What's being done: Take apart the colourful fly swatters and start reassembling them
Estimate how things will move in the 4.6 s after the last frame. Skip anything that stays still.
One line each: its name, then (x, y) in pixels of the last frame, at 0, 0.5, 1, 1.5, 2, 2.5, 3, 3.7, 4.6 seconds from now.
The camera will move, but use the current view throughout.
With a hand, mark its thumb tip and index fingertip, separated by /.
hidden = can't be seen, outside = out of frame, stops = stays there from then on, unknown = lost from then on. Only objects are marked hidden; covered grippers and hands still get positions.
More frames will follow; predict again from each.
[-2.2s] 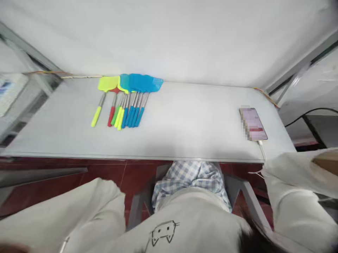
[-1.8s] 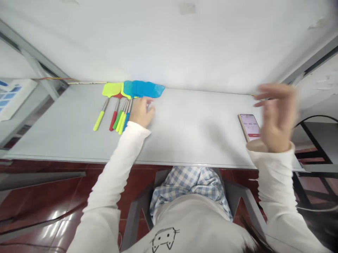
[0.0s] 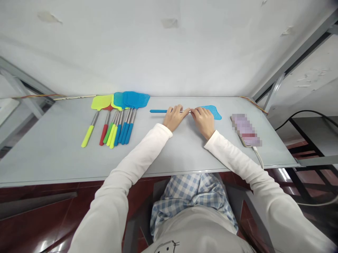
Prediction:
blue telescopic fly swatter: (186, 111) (182, 113) (182, 113) (182, 113) (182, 114) (184, 117) (183, 110) (193, 117) (188, 115)
left hand: (187, 114)/(188, 110) (185, 116)/(185, 112) (185, 115)/(186, 112) (184, 114)/(184, 112) (184, 114)/(183, 112) (184, 115)/(179, 117) (178, 112)/(170, 115) (181, 115)/(179, 118) (172, 117)/(167, 119)

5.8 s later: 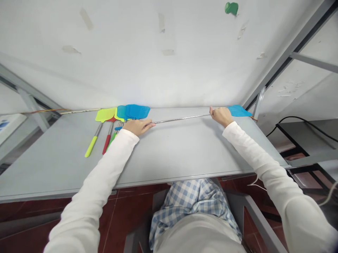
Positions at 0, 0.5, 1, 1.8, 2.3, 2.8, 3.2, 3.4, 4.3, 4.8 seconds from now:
blue telescopic fly swatter: (184, 118) (185, 121) (186, 127) (182, 126) (184, 127) (179, 125) (182, 123) (182, 121) (193, 119) (182, 119)
left hand: (154, 126)/(147, 126) (170, 125)/(162, 124) (181, 129)/(175, 127) (181, 128)/(175, 127) (184, 130)/(179, 126) (180, 127)/(175, 127) (181, 125)/(177, 124) (173, 125)/(169, 125) (171, 126)/(164, 127) (148, 126)/(142, 126)
right hand: (211, 109)/(215, 115) (195, 116)/(202, 122) unknown

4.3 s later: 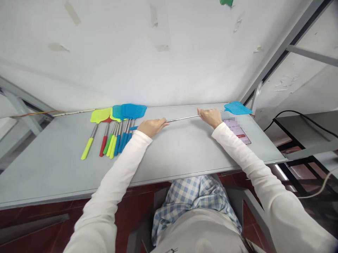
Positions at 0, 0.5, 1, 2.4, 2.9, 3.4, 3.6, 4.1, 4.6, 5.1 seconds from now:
blue telescopic fly swatter: (191, 117) (180, 117) (176, 114) (173, 121) (179, 118) (176, 119) (173, 120) (177, 127) (176, 109) (184, 120)
left hand: (169, 124)/(162, 125) (145, 125)/(139, 125) (139, 122)/(135, 123) (164, 124)/(158, 124) (172, 123)/(167, 122) (171, 123)/(167, 121) (168, 124)/(166, 121) (179, 129)/(178, 125) (178, 112)/(180, 117) (185, 120)/(188, 123)
right hand: (197, 110)/(202, 116) (210, 108)/(213, 113) (213, 102)/(215, 109) (200, 119)/(199, 118) (200, 113)/(198, 116) (198, 117)/(198, 114) (198, 117)/(198, 118) (195, 126)/(193, 127) (192, 110)/(189, 101) (188, 131)/(190, 132)

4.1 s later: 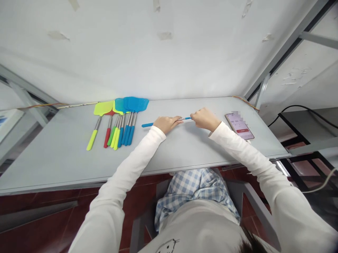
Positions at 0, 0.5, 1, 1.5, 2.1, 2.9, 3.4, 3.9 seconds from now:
blue telescopic fly swatter: (179, 120) (179, 102) (187, 114) (198, 115) (202, 114) (202, 115) (215, 118) (223, 117)
left hand: (182, 122)/(180, 119) (181, 105)/(182, 110) (187, 113)/(191, 117) (188, 121)/(191, 123) (183, 131)/(186, 131) (202, 125)/(206, 119) (216, 126)/(220, 123) (199, 138)/(201, 130)
right hand: (198, 119)/(195, 120) (195, 103)/(192, 93) (191, 124)/(192, 126) (203, 121)/(203, 124) (213, 117)/(214, 116) (216, 120)/(217, 116) (229, 129)/(248, 116) unknown

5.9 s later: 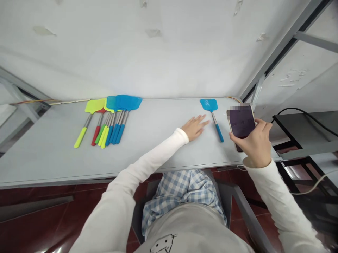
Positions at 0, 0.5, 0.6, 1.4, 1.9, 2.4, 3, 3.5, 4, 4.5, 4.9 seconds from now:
blue telescopic fly swatter: (126, 117) (126, 117) (125, 118) (164, 120) (170, 119) (181, 116) (184, 116) (178, 115) (177, 114) (183, 119) (168, 117)
left hand: (201, 129)/(208, 122) (125, 127)/(119, 124) (126, 127)/(121, 124) (151, 126)/(155, 120) (172, 120)/(170, 118) (168, 120)/(166, 118) (167, 122)/(163, 121) (143, 123)/(141, 122) (142, 121)/(135, 122) (177, 122)/(171, 119) (167, 120)/(161, 119)

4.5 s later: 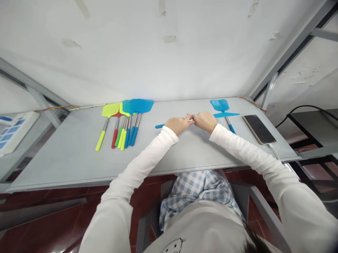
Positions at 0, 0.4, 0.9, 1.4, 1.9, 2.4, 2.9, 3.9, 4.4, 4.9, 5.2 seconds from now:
blue telescopic fly swatter: (197, 120) (184, 118) (188, 121) (187, 122) (188, 119) (196, 115) (189, 117) (193, 116) (195, 120) (186, 120) (186, 119)
left hand: (192, 123)/(185, 120) (182, 121)/(175, 120) (184, 124)/(178, 123) (185, 124)/(180, 123) (189, 121)/(183, 120) (181, 120)/(175, 120) (172, 123)/(165, 124) (170, 123)/(162, 124) (189, 124)/(182, 123) (179, 124)/(173, 125) (182, 123)/(174, 124)
right hand: (193, 116)/(197, 119) (198, 123)/(195, 108) (207, 109)/(212, 101) (205, 114)/(209, 99) (194, 118)/(195, 118) (201, 114)/(202, 114) (202, 110)/(207, 114) (211, 109)/(216, 113) (194, 121)/(197, 120) (211, 105)/(211, 100) (212, 99)/(214, 95)

